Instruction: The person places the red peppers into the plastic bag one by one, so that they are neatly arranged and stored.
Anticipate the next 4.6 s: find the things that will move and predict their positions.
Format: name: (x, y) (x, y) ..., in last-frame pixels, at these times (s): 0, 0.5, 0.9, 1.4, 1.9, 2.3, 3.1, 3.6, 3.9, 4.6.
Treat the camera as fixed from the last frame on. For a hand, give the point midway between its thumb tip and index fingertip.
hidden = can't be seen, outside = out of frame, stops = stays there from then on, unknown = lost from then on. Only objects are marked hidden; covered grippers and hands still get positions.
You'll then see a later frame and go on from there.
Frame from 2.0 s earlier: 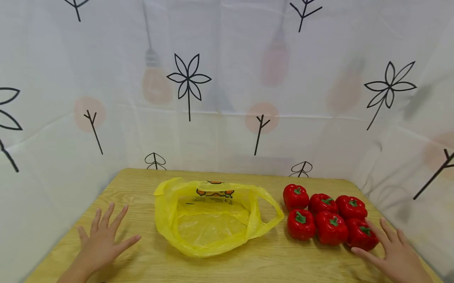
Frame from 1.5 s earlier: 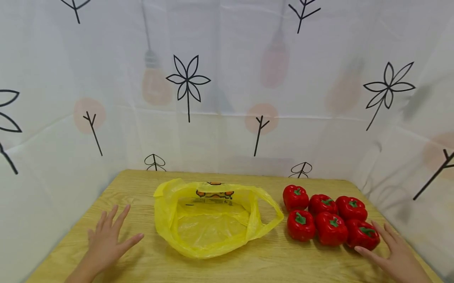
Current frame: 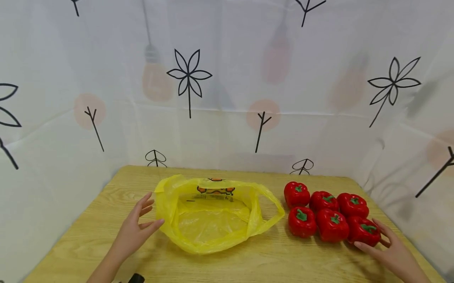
red bell pepper: (364, 232) (364, 232) (364, 232) (363, 231) (364, 230) (366, 229) (367, 221) (362, 217) (355, 215) (334, 212)
right hand: (374, 229) (374, 230) (374, 229) (372, 230) (373, 229) (377, 226) (383, 218) (376, 211) (368, 210) (344, 209)

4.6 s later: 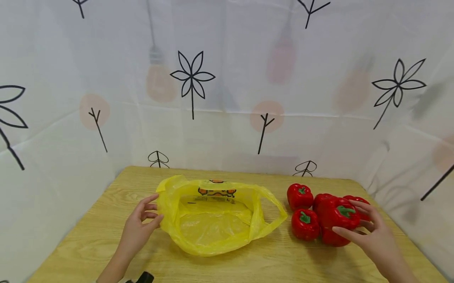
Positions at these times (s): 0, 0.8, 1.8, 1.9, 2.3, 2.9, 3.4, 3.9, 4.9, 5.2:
red bell pepper: (338, 215) (314, 210) (286, 203) (283, 203) (274, 201) (261, 199) (250, 198) (236, 194) (206, 191) (199, 193)
right hand: (348, 212) (326, 209) (297, 200) (293, 199) (284, 198) (270, 197) (260, 196) (245, 193) (214, 188) (206, 190)

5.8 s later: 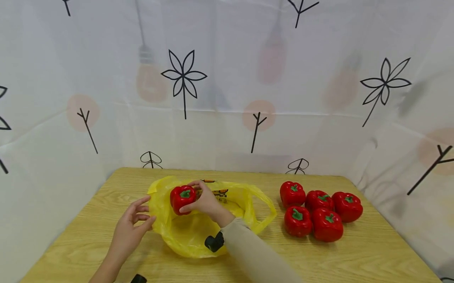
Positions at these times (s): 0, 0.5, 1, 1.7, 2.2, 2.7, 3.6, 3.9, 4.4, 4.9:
right hand: (190, 197) (189, 203) (190, 204) (195, 202) (200, 198) (203, 201) (221, 208) (231, 207) (253, 202) (270, 199)

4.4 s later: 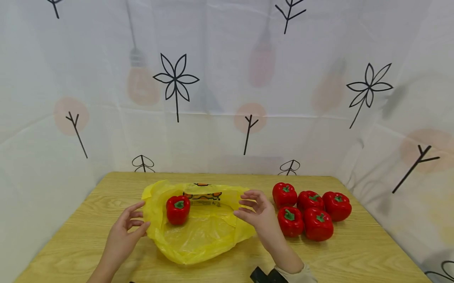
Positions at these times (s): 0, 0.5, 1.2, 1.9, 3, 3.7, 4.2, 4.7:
right hand: (246, 203) (263, 200) (283, 201) (299, 203) (319, 211) (327, 212) (329, 215) (328, 220)

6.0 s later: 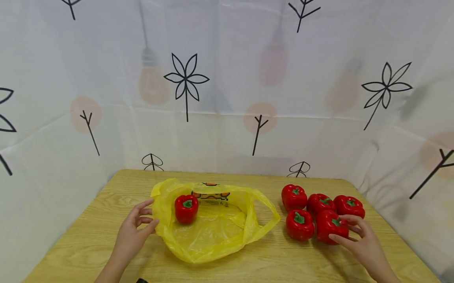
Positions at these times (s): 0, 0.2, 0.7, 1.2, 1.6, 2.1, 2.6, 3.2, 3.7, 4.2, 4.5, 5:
red bell pepper: (331, 227) (332, 226) (333, 223) (333, 219) (330, 217) (323, 213) (314, 212) (302, 211) (292, 209) (284, 207) (279, 207) (266, 210)
right hand: (343, 226) (343, 226) (345, 223) (345, 219) (343, 217) (336, 213) (329, 213) (317, 211) (306, 209) (298, 207) (292, 207) (277, 210)

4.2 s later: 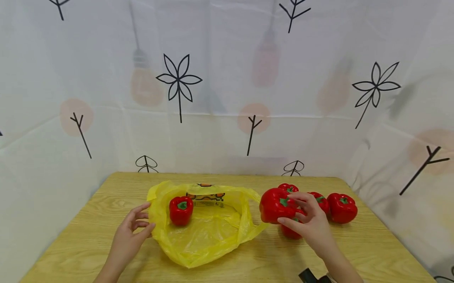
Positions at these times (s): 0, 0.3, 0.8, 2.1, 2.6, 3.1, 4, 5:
red bell pepper: (278, 206) (272, 206) (260, 210) (234, 213) (226, 211) (220, 209) (208, 206) (205, 207)
right hand: (292, 206) (285, 206) (271, 209) (244, 211) (235, 208) (227, 206) (213, 202) (212, 203)

